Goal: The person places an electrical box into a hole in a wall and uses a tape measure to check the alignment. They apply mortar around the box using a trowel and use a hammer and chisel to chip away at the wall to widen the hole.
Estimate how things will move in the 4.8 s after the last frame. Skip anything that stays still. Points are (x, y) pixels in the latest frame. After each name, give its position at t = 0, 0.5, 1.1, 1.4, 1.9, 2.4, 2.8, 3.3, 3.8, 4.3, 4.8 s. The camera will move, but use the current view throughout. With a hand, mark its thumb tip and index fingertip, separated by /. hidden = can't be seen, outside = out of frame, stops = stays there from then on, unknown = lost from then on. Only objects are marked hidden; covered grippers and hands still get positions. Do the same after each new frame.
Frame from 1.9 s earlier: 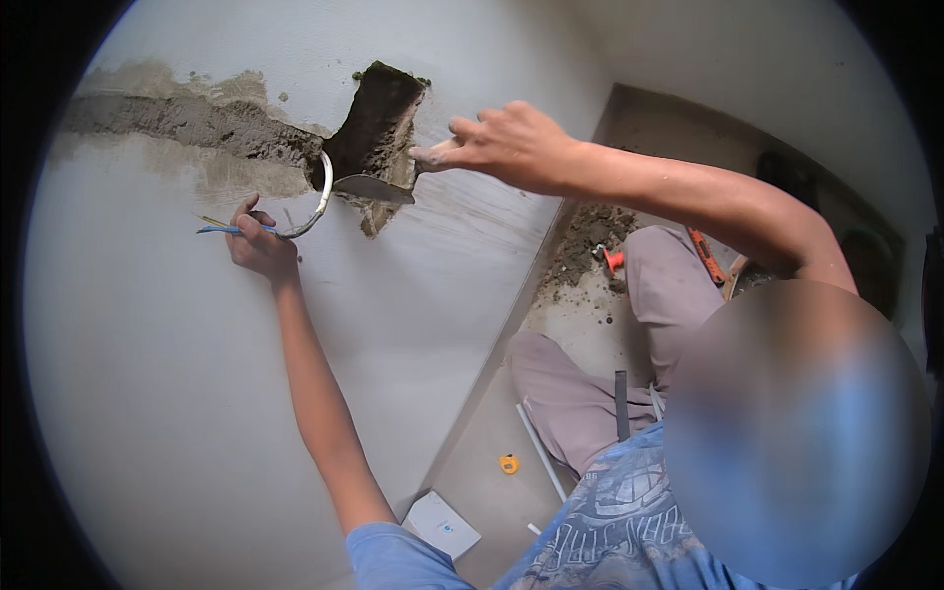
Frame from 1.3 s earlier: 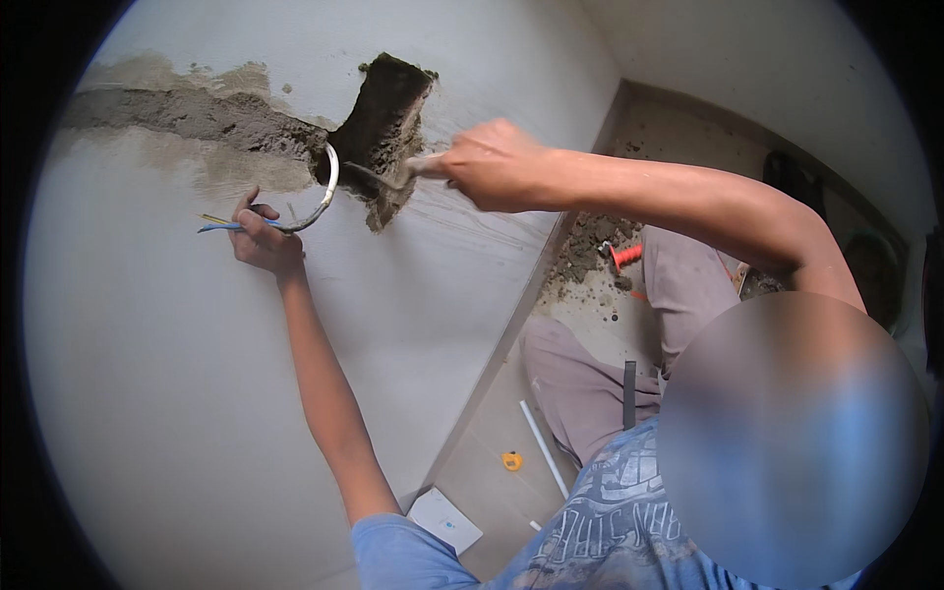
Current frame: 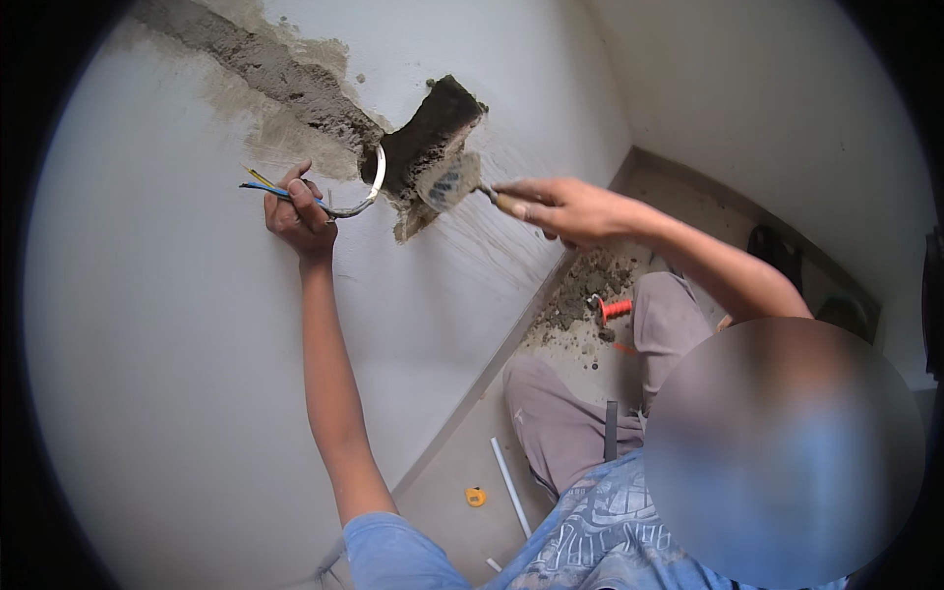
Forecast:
wooden-handled trowel: (469, 186) (470, 194) (456, 219) (430, 227) (426, 230) (449, 206) (450, 192) (546, 146) (454, 183) (452, 190) (722, 279)
white cable with blue and yellow wires: (348, 212) (353, 206) (364, 202) (362, 206) (359, 209) (359, 206) (365, 200) (355, 205) (347, 210) (349, 208) (372, 184)
left hand: (294, 183)/(308, 161) (304, 171)/(319, 153) (301, 173)/(320, 177) (291, 175)/(309, 157) (290, 185)/(299, 164) (290, 181)/(302, 161) (300, 170)/(311, 150) (308, 166)/(323, 158) (312, 164)/(321, 145) (316, 162)/(324, 143) (332, 146)/(338, 129)
right hand: (510, 210)/(498, 186) (502, 207)/(494, 193) (477, 230)/(463, 226) (444, 244)/(433, 235) (443, 248)/(432, 238) (466, 236)/(459, 218) (477, 224)/(467, 191) (568, 181)/(574, 161) (469, 229)/(488, 193) (445, 235)/(462, 216) (716, 335)/(722, 309)

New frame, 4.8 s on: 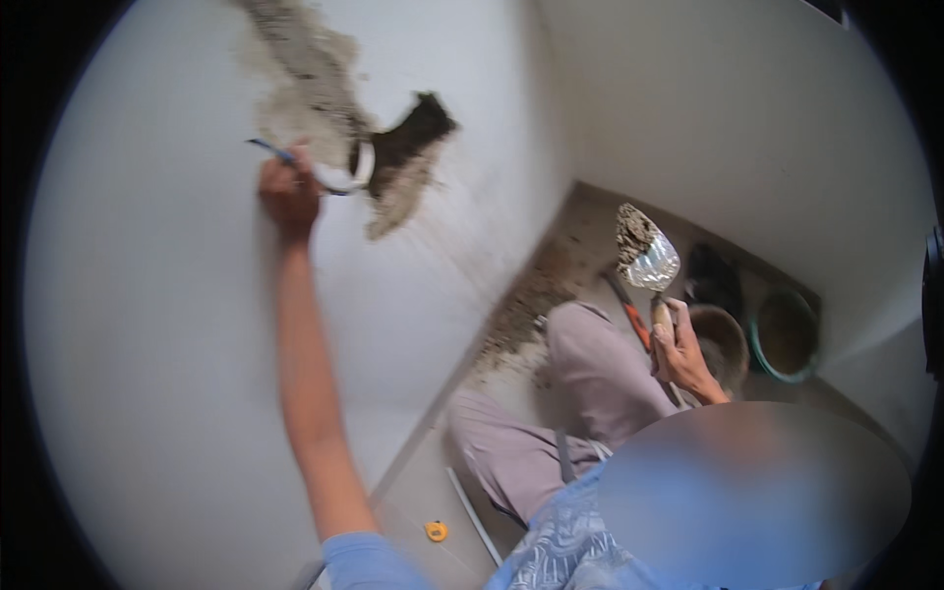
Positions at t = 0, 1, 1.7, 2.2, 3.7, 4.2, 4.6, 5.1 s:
wooden-handled trowel: (653, 276) (715, 480) hidden hidden (723, 458) stops
white cable with blue and yellow wires: (336, 189) (356, 195) stops
chisel with orange hand guard: (554, 332) (554, 332) (554, 332) (554, 332) hidden (475, 365) (440, 419) (441, 404)
black electrical box: hidden hidden hidden (616, 367) (616, 367) (616, 367) (606, 369) (698, 317)
tan mortar bucket: (712, 348) (712, 348) (712, 348) hidden (703, 406) (719, 376) stops
left hand: (300, 154)/(306, 141) (374, 368)/(354, 344) (485, 494)/(476, 490) (529, 493)/(514, 476) (543, 348)/(535, 338) (487, 361)/(482, 358) (443, 415)/(444, 409) (442, 401)/(448, 395)
right hand: (656, 323)/(658, 301) (703, 505)/(711, 500) (690, 379)/(693, 346) (597, 325)/(587, 300) (756, 415)/(742, 425) (623, 338)/(617, 333) (611, 358)/(608, 354) (706, 317)/(710, 319)

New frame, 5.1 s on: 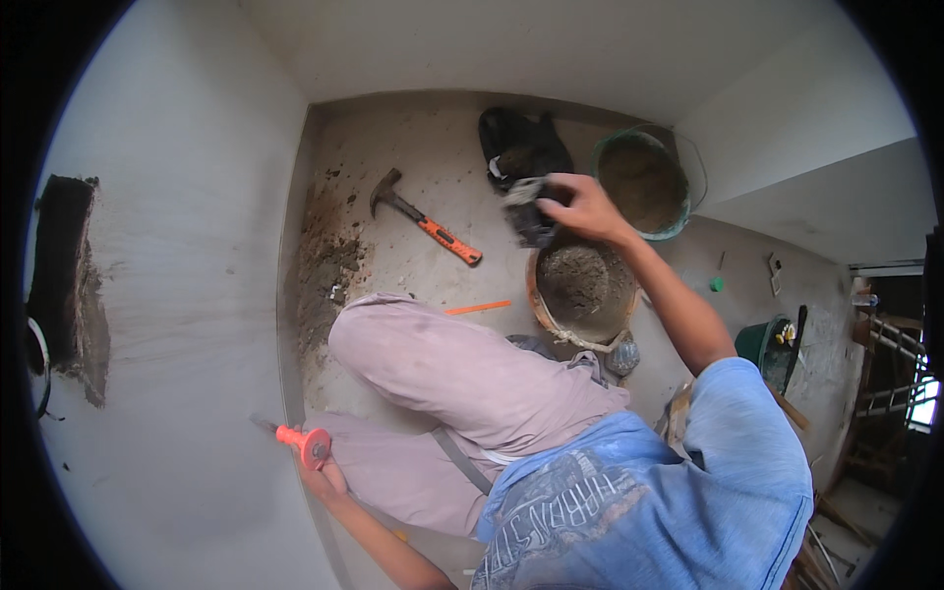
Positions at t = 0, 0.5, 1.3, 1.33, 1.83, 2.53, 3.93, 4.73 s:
chisel with orange hand guard: (295, 440) (296, 426) (347, 452) (342, 454) (206, 363) (162, 175) (151, 188) (153, 178)
orange-handled claw hammer: (423, 221) (423, 221) (435, 219) (430, 223) (403, 166) (384, 168) (312, 116) (330, 105)
black electrical box: (533, 211) (614, 240) hidden hidden hidden hidden hidden hidden
left hand: (291, 445)/(294, 427) (291, 432)/(296, 415) (324, 449)/(333, 442) (317, 443)/(327, 436) (173, 349)/(204, 330) (153, 149)/(166, 155) (131, 162)/(141, 170) (129, 152)/(138, 160)
right hand: (544, 209)/(551, 207) (624, 248)/(631, 241) (444, 229)/(449, 211) (435, 242)/(441, 223) (405, 174)/(417, 186) (412, 201)/(433, 220) (363, 150)/(350, 209) (373, 154)/(339, 203)

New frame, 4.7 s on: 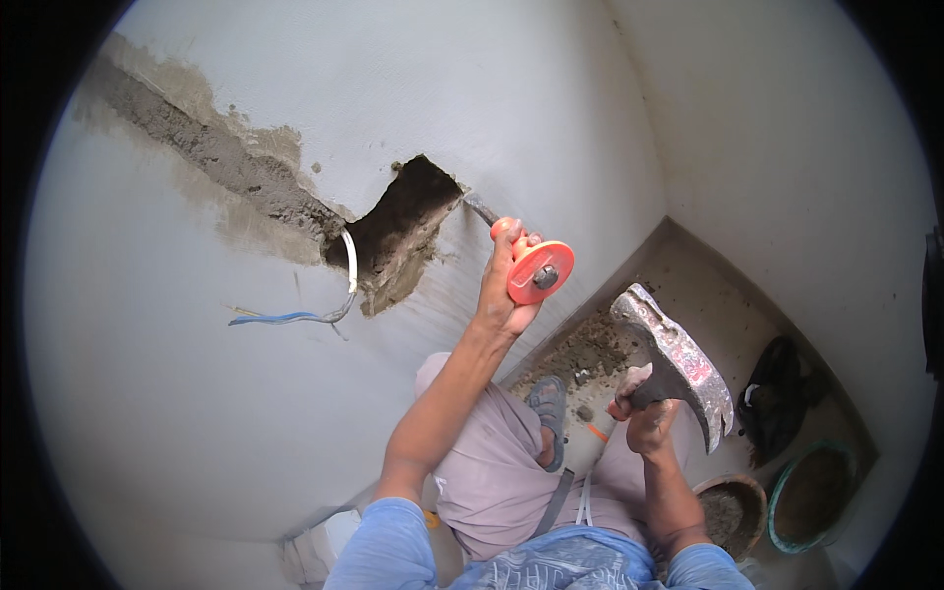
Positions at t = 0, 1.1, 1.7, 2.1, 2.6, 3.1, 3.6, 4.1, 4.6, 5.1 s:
chisel with orange hand guard: (521, 248) (520, 242) (522, 237) (520, 233) (549, 259) (526, 230) (524, 216) (519, 242) (521, 234) (523, 225)
orange-handled claw hammer: (661, 381) (600, 328) (668, 421) (639, 374) (654, 363) (651, 368) (600, 307) (674, 383) (696, 407) (695, 415)
left hand: (513, 221)/(516, 230) (512, 219)/(518, 229) (505, 209)/(512, 219) (510, 208)/(512, 215) (533, 227)/(550, 237) (510, 200)/(526, 214) (506, 189)/(520, 200) (499, 208)/(518, 225) (500, 197)/(516, 211) (499, 190)/(518, 203)
right hand: (660, 412)/(627, 390) (600, 348)/(585, 362) (637, 422)/(613, 387) (612, 377)/(596, 361) (653, 390)/(628, 392) (650, 398)/(622, 397) (596, 333)/(588, 340) (673, 411)/(616, 381) (703, 432)/(633, 394) (683, 438)/(624, 392)

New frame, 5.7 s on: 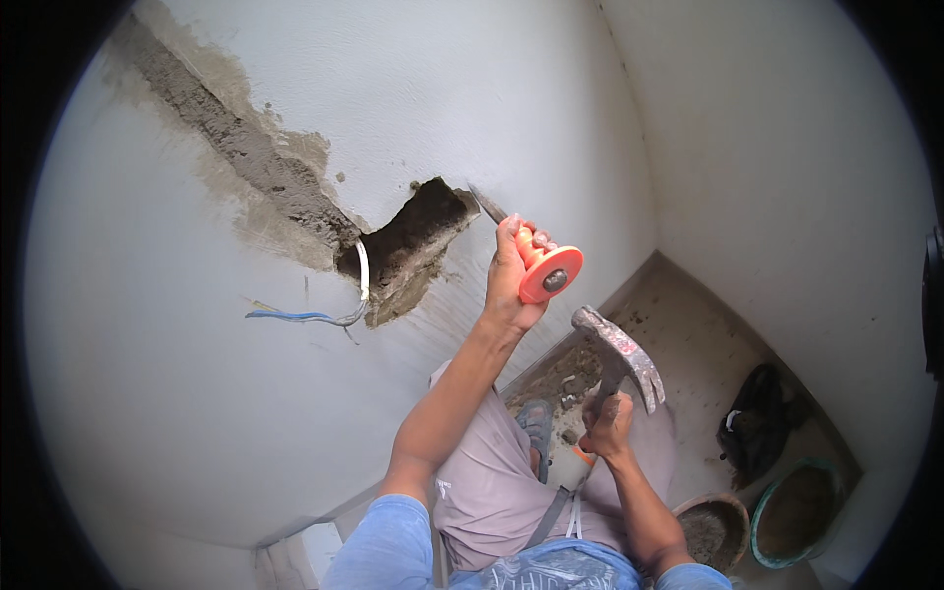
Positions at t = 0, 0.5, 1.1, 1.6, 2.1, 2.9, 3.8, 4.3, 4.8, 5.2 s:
chisel with orange hand guard: (529, 249) (526, 236) (521, 229) (517, 229) (510, 223) (504, 235) (516, 236) (519, 258) (491, 258) (499, 252)
orange-handled claw hammer: (611, 378) (701, 463) (650, 383) (596, 298) (619, 328) (600, 327) (596, 322) (625, 385) (578, 390) (633, 445)
left hand: (511, 215)/(528, 229) (505, 201)/(520, 214) (502, 193)/(517, 207) (503, 194)/(515, 210) (490, 189)/(502, 200) (486, 201)/(497, 215) (498, 204)/(510, 220) (506, 224)/(520, 239) (482, 223)/(493, 236) (489, 215)/(497, 229)
right hand: (614, 401)/(587, 408) (683, 477)/(644, 425) (647, 412)/(617, 405) (603, 328)/(587, 342) (607, 353)/(602, 352) (591, 345)/(590, 350) (592, 344)/(584, 355) (606, 402)/(608, 402) (546, 400)/(569, 392) (556, 381)/(572, 381)

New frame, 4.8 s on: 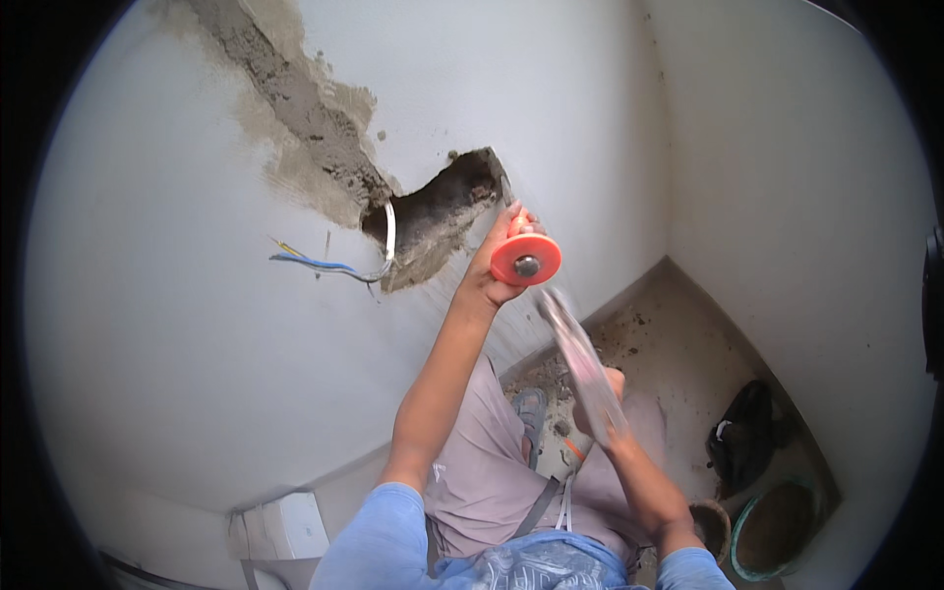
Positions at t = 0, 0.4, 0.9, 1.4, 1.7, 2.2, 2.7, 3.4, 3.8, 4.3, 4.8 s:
chisel with orange hand guard: (519, 236) (528, 231) (509, 221) (502, 225) (517, 210) (492, 231) (455, 224) (463, 217) (465, 229) (508, 234) (525, 227)
orange-handled claw hammer: (588, 376) (634, 437) (587, 333) (588, 343) (611, 358) (587, 342) (463, 410) (489, 350) (503, 329) (571, 337) (621, 342)
left hand: (515, 202)/(525, 215) (523, 195)/(529, 209) (499, 189)/(503, 205) (493, 193)/(503, 206) (510, 175)/(523, 190) (486, 197)/(499, 212) (455, 188)/(466, 207) (464, 182)/(470, 199) (468, 195)/(478, 215) (513, 211)/(517, 225) (527, 199)/(530, 216)
right hand: (556, 382)/(579, 378) (567, 365)/(582, 367) (568, 355)/(577, 351) (582, 365)/(579, 366) (594, 377)/(581, 381) (579, 365)/(585, 361) (455, 421)/(487, 388) (480, 365)/(510, 343) (497, 336)/(529, 333) (575, 360)/(547, 354) (620, 361)/(580, 355)

